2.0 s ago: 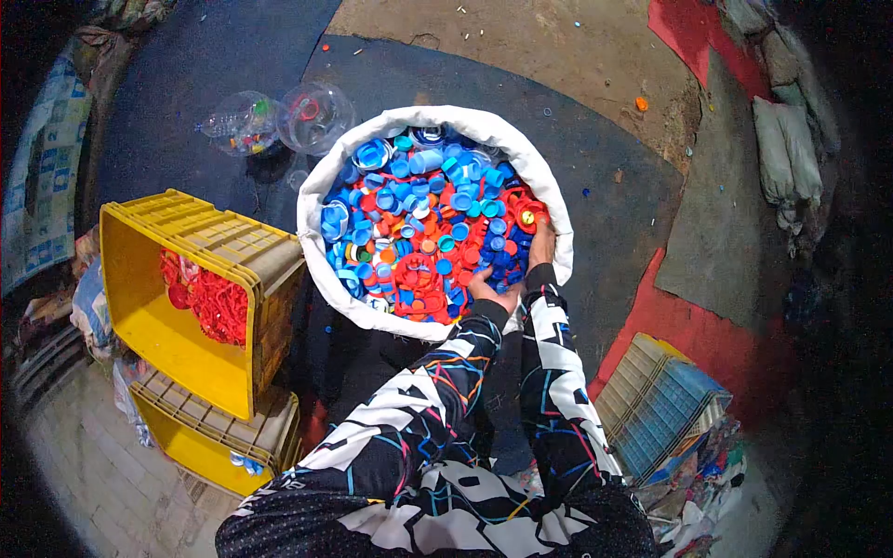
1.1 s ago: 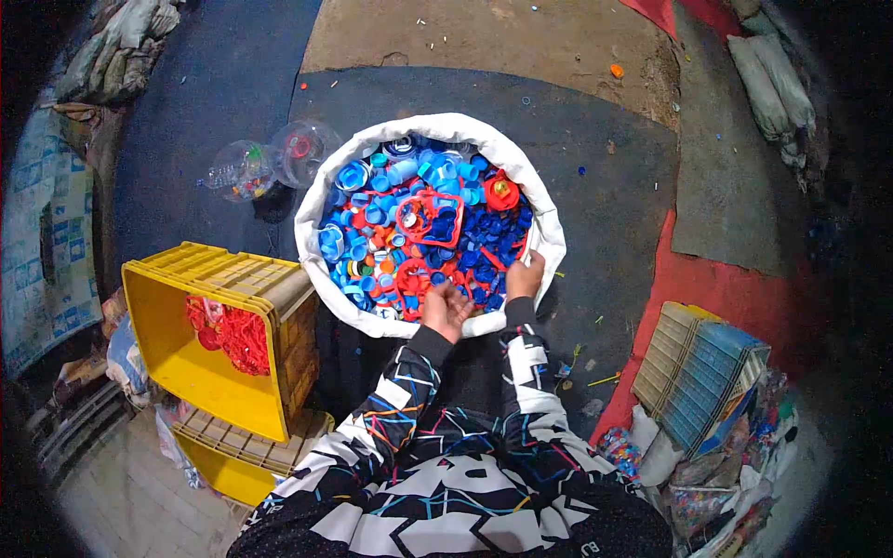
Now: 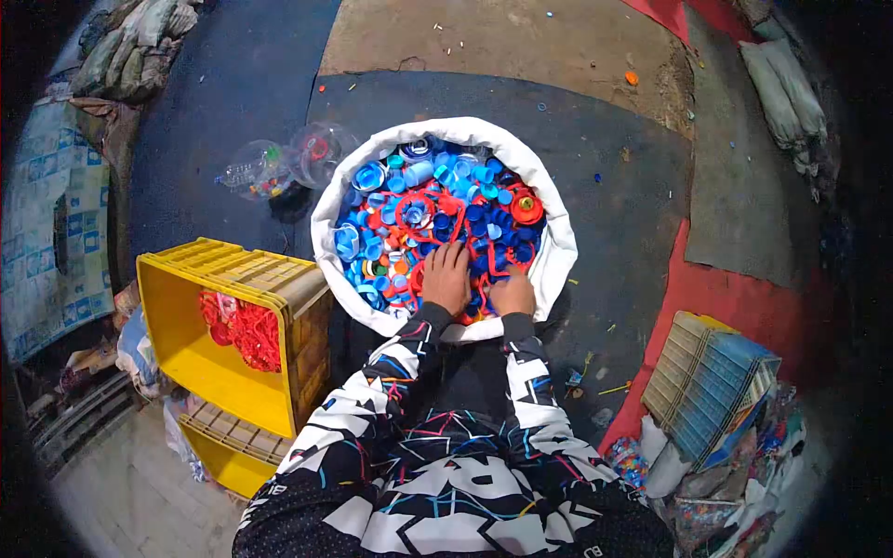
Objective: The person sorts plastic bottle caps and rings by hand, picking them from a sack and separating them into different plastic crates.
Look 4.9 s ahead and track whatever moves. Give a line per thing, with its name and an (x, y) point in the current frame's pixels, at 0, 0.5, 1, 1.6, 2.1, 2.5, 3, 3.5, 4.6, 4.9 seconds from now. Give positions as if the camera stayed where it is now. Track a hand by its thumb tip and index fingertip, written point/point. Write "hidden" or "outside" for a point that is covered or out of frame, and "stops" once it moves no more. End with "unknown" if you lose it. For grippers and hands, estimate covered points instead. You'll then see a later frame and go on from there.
handful of dark blue caps: hidden hidden hidden (452, 272) (461, 258) (469, 247) (476, 235) (427, 305) outside hidden
handful of dark blue caps: hidden hidden (516, 263) (533, 263) (547, 264) (554, 290) (535, 283) (509, 274) (334, 557) hidden
left hand: (468, 271)/(467, 249) (466, 252)/(460, 228) (479, 224)/(475, 208) (466, 268)/(463, 266) (503, 243)/(507, 219) (506, 230)/(508, 225) (493, 237)/(486, 229) (409, 297)/(425, 281) outside outside
right hand: (499, 284)/(510, 266) (497, 223)/(506, 211) (522, 248)/(521, 246) (494, 240)/(505, 222) (527, 260)/(541, 250) (560, 276)/(555, 270) (517, 250)/(523, 258) (514, 275)/(501, 250) outside/(337, 557) outside

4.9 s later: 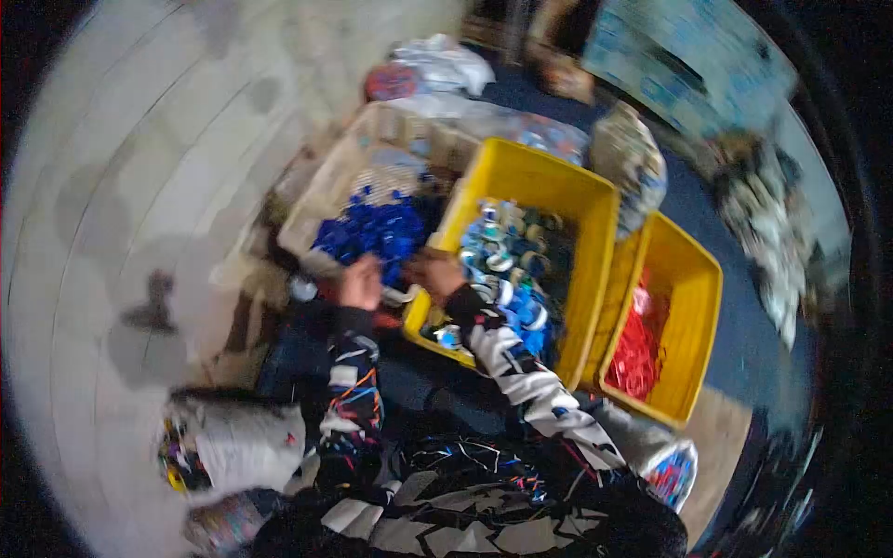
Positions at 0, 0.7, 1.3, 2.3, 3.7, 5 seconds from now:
large blue lid with white rim: (638, 414) (638, 414) (638, 414) (633, 414) (613, 455) hidden
large blue lid with white rim: (660, 436) (660, 436) (660, 436) (660, 436) (642, 422) hidden
left hand: (366, 261)/(369, 262) (546, 262)/(541, 274) (610, 438)/(606, 439) (637, 393)/(635, 395) (652, 420)/(655, 419) (512, 241)/(506, 239)
right hand: (413, 279)/(411, 271) (543, 355)/(546, 353) (577, 504)/(579, 504) (654, 412)/(658, 416) (628, 460)/(628, 461) (543, 277)/(544, 272)

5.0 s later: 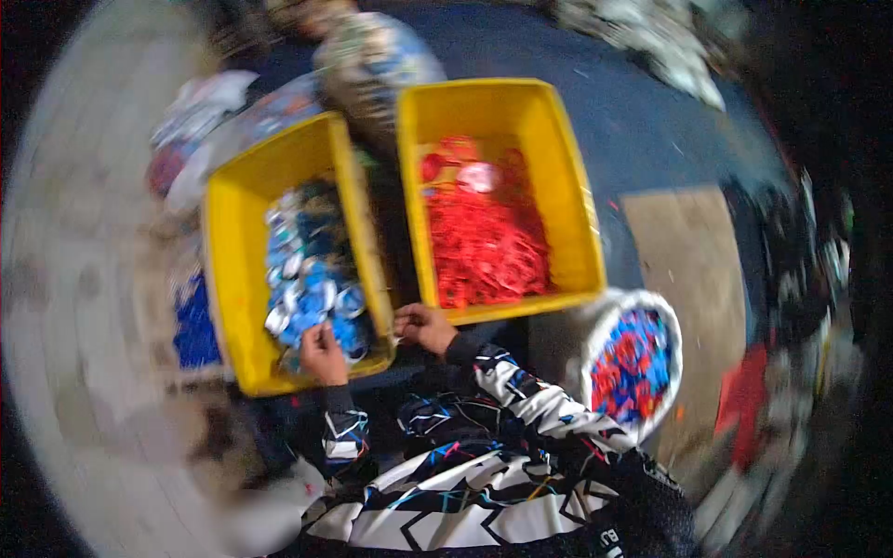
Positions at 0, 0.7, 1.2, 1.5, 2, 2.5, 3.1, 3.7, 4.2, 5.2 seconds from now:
red plastic handle ring: (642, 352) (642, 352) (628, 351) (634, 362) (600, 349) (541, 279) hidden hidden hidden hidden
handful of light blue caps: hidden hidden hidden hidden hidden hidden hidden hidden (642, 404) (660, 330)
handful of light blue caps: hidden hidden hidden hidden hidden hidden hidden hidden (651, 333) (630, 350)
left hand: (329, 327)/(322, 327) (634, 359)/(625, 350) (617, 348)/(605, 348) (624, 356)/(615, 357) (590, 345)/(586, 345) (521, 276)/(513, 279) (602, 325)/(596, 331) (628, 376)/(621, 375) (653, 336)/(654, 324) (634, 354)/(628, 354)
right hand: (400, 330)/(398, 317) (611, 416)/(613, 413) (607, 411)/(606, 414) (605, 399)/(610, 403) (611, 402)/(611, 402) (589, 325)/(584, 319) (618, 382)/(616, 378) (645, 346)/(650, 346) (641, 407)/(644, 400) (660, 340)/(659, 338)

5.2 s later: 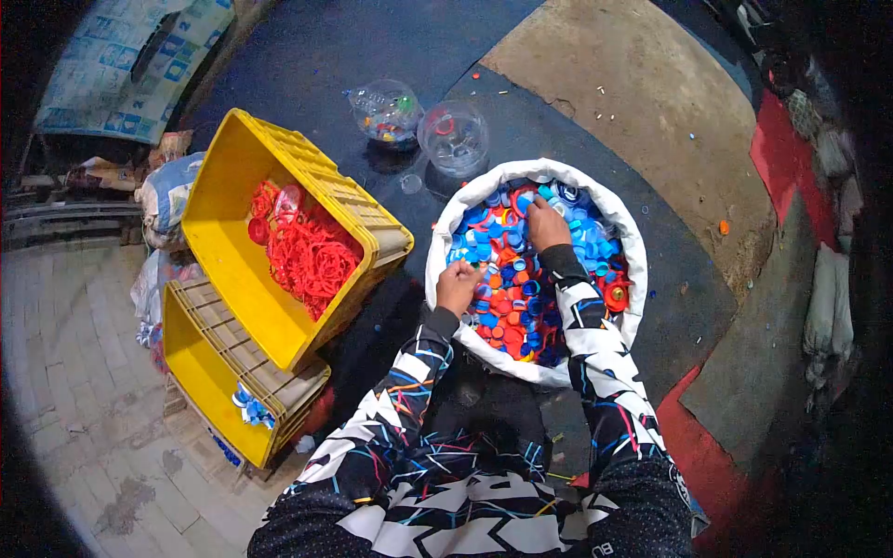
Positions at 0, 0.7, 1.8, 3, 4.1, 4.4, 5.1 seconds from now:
handful of light blue caps: (526, 204) (555, 345) hidden hidden hidden hidden hidden
handful of light blue caps: (472, 271) (482, 235) (238, 445) hidden hidden hidden hidden
handful of dark blue caps: hidden hidden hidden hidden (495, 302) (482, 311) (510, 276)
handful of dark blue caps: hidden hidden hidden hidden (556, 314) (551, 298) (570, 352)
left hand: (483, 271)/(475, 276) (495, 237)/(488, 225) (236, 442)/(232, 439) (490, 351)/(490, 353) (498, 306)/(502, 296) (480, 305)/(484, 299) (521, 277)/(507, 264)
right hand: (535, 216)/(534, 214) (558, 329)/(557, 335) (238, 429)/(237, 424) (528, 323)/(551, 311) (553, 319)/(560, 306) (543, 313)/(551, 303) (571, 336)/(571, 338)

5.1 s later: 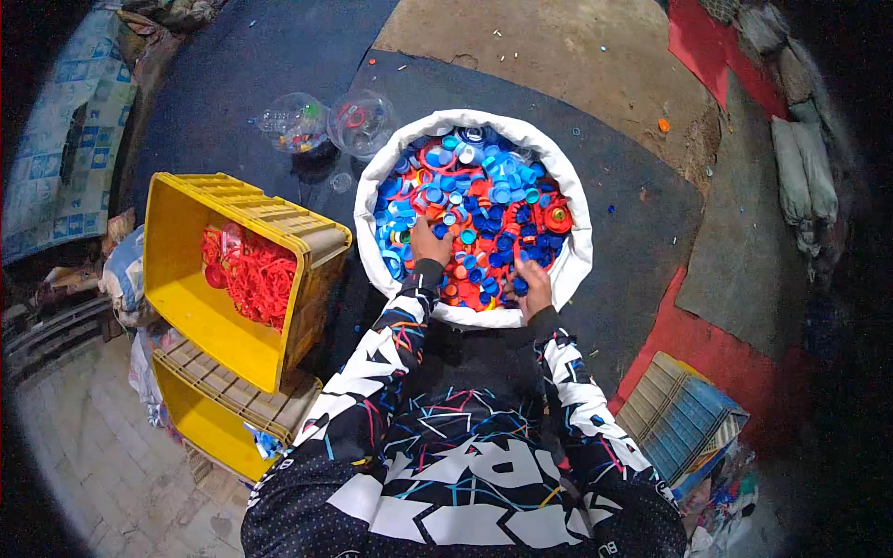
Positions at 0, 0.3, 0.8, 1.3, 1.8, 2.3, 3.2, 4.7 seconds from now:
handful of dark blue caps: (440, 232) (435, 277) (392, 323) (314, 415) (276, 489) hidden hidden hidden
handful of dark blue caps: (520, 285) (503, 217) (483, 218) (347, 395) (278, 481) hidden hidden hidden
left hand: (450, 230)/(433, 221) (450, 278)/(437, 272) (387, 313)/(390, 302) (307, 415)/(309, 404) (276, 493)/(272, 486) (265, 508)/(263, 505) (292, 413)/(300, 419) (508, 305)/(494, 297)
right hand: (515, 269)/(517, 271) (494, 223)/(509, 206) (471, 221)/(484, 211) (345, 390)/(333, 377) (282, 486)/(276, 480) (252, 466)/(252, 465) (351, 407)/(345, 394) (545, 309)/(547, 304)

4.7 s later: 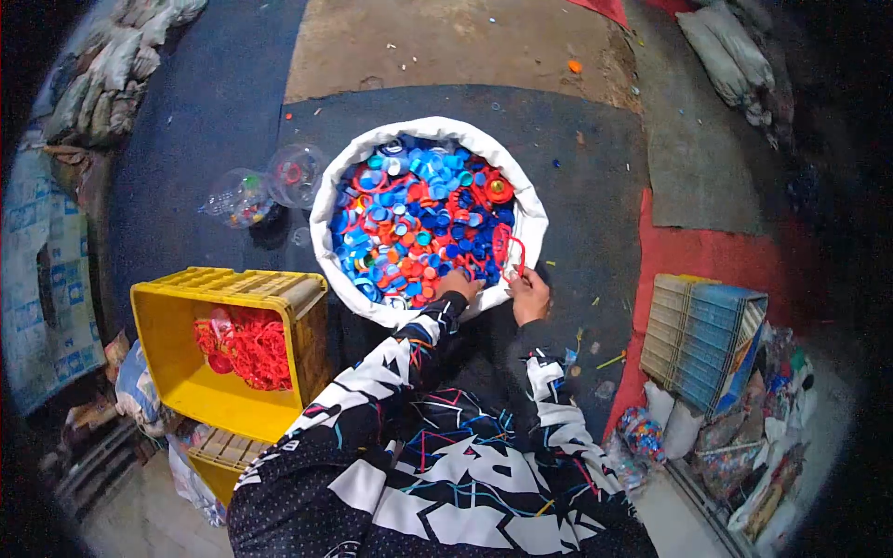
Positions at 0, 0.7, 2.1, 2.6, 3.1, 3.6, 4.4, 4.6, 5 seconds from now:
orange bottle cap: hidden hidden hidden hidden hidden (432, 255) (405, 254) (398, 253) (386, 253)
left hand: (482, 284)/(467, 283) (424, 290)/(417, 291) (285, 367)/(296, 373) (377, 307)/(381, 319) (386, 320)/(386, 325) (391, 284)/(379, 278) (369, 284)/(367, 284) (353, 299)/(355, 295) (345, 278)/(354, 281)
right hand: (513, 274)/(514, 269) (508, 268)/(507, 261) (379, 320)/(377, 311) (437, 272)/(438, 265) (393, 258)/(388, 253) (431, 259)/(430, 245) (371, 255)/(376, 247) (371, 256)/(377, 251) (389, 259)/(393, 255)

